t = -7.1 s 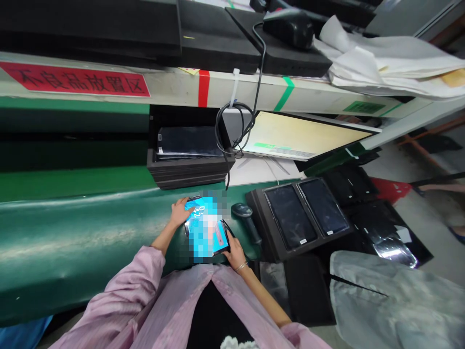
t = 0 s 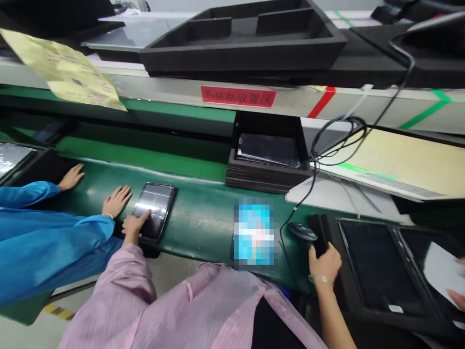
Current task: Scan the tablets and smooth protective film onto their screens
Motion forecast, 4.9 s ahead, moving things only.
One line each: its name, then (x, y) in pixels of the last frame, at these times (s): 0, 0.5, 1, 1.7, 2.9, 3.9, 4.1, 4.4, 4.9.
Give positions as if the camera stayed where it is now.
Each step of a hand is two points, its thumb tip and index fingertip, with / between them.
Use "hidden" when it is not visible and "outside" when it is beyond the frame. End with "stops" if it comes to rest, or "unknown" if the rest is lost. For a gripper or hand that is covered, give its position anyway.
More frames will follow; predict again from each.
black handheld barcode scanner: (305, 235) (303, 235) (305, 269) (286, 281) (308, 240) (311, 242) stops
tablet with dark screen: (153, 210) (175, 216) (203, 224) (253, 238) hidden (250, 243) (251, 247) (252, 243) (252, 247)
left hand: (150, 210)/(132, 215) (175, 223)/(171, 222) unknown
right hand: (310, 247)/(324, 240) (298, 242)/(302, 242) (302, 275)/(302, 274) (280, 292)/(283, 293) (312, 253)/(312, 243) (264, 256)/(272, 241) (268, 256)/(275, 238) stops

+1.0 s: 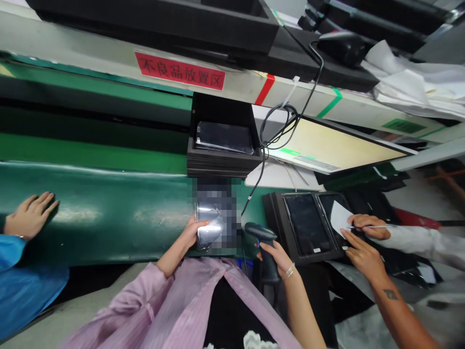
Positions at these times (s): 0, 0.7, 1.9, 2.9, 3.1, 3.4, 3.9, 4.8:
black handheld barcode scanner: (262, 238) (247, 252) (263, 214) stops
tablet with dark screen: (166, 219) (219, 222) hidden (217, 228) (218, 231) (219, 227) (219, 231) (222, 228)
right hand: (260, 243)/(259, 243) (243, 263)/(246, 263) (266, 224)/(266, 216) (230, 236)/(236, 222) (232, 235)/(238, 218) (233, 235)/(239, 218) (232, 233)/(238, 216) (234, 229)/(239, 214)

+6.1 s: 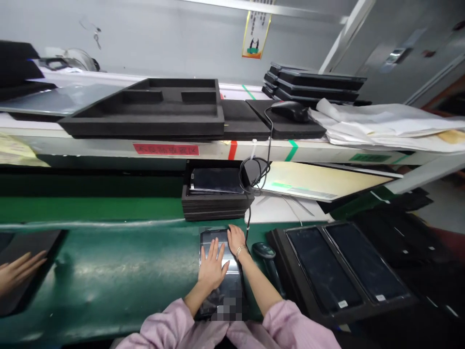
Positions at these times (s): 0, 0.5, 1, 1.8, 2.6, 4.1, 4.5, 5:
left hand: (226, 261)/(224, 244) (220, 257)/(217, 242) (211, 262)/(216, 254) (225, 282)/(226, 261) (219, 262)/(215, 243) (217, 263)/(211, 246) (220, 254)/(210, 237) (220, 241)/(211, 225)
right hand: (229, 231)/(228, 225) (231, 236)/(228, 238) (236, 289)/(232, 291) (227, 248)/(229, 233) (226, 258)/(226, 244) (228, 262)/(227, 251) (230, 263)/(230, 251) (230, 242)/(229, 229)

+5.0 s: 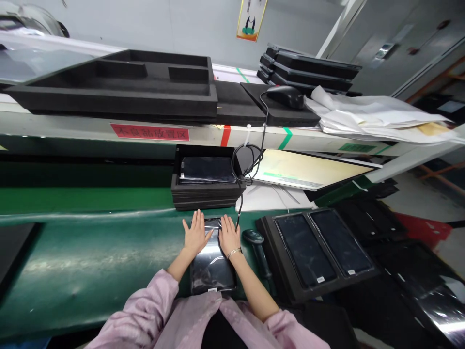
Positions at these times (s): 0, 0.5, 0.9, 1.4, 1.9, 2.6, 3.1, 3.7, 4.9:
left hand: (212, 229)/(203, 214) (211, 227)/(202, 212) (212, 235)/(204, 218) (212, 230)/(202, 215) (212, 230)/(203, 215) (210, 226)/(201, 212) (212, 233)/(204, 218) (214, 240)/(205, 223) (209, 249)/(203, 233)

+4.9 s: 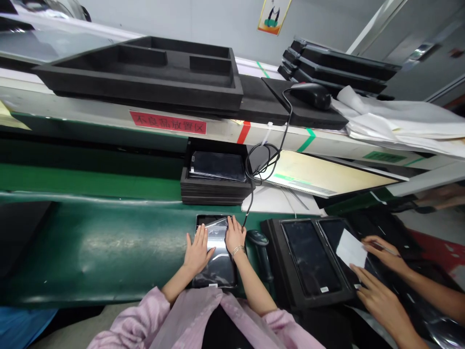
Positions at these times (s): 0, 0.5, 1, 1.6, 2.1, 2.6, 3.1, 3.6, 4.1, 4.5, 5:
black handheld barcode scanner: (259, 243) (259, 243) (259, 243) (259, 243) (259, 239) (259, 265) (251, 312) (237, 301) (260, 265) (257, 249) (257, 249)
tablet with colorful orange screen: hidden hidden (101, 243) (80, 250) (121, 251) (177, 254) (210, 244) (208, 247) (210, 260) (212, 254) (215, 255)
left hand: (213, 245)/(208, 229) (209, 226)/(200, 212) (209, 232)/(202, 217) (96, 234)/(80, 233) (121, 253)/(121, 256) (166, 254)/(167, 249) (203, 247)/(200, 240) (203, 246)/(199, 241) (201, 244)/(194, 240) (200, 222)/(194, 216) (201, 212)/(198, 213)
right hand: (230, 230)/(228, 217) (230, 230)/(228, 217) (231, 229)/(229, 217) (252, 246)/(252, 230) (255, 246)/(262, 245) (253, 268)/(255, 266) (245, 321)/(247, 321) (228, 313)/(233, 312) (257, 273)/(261, 269) (249, 268)/(255, 250) (216, 297)/(226, 263)

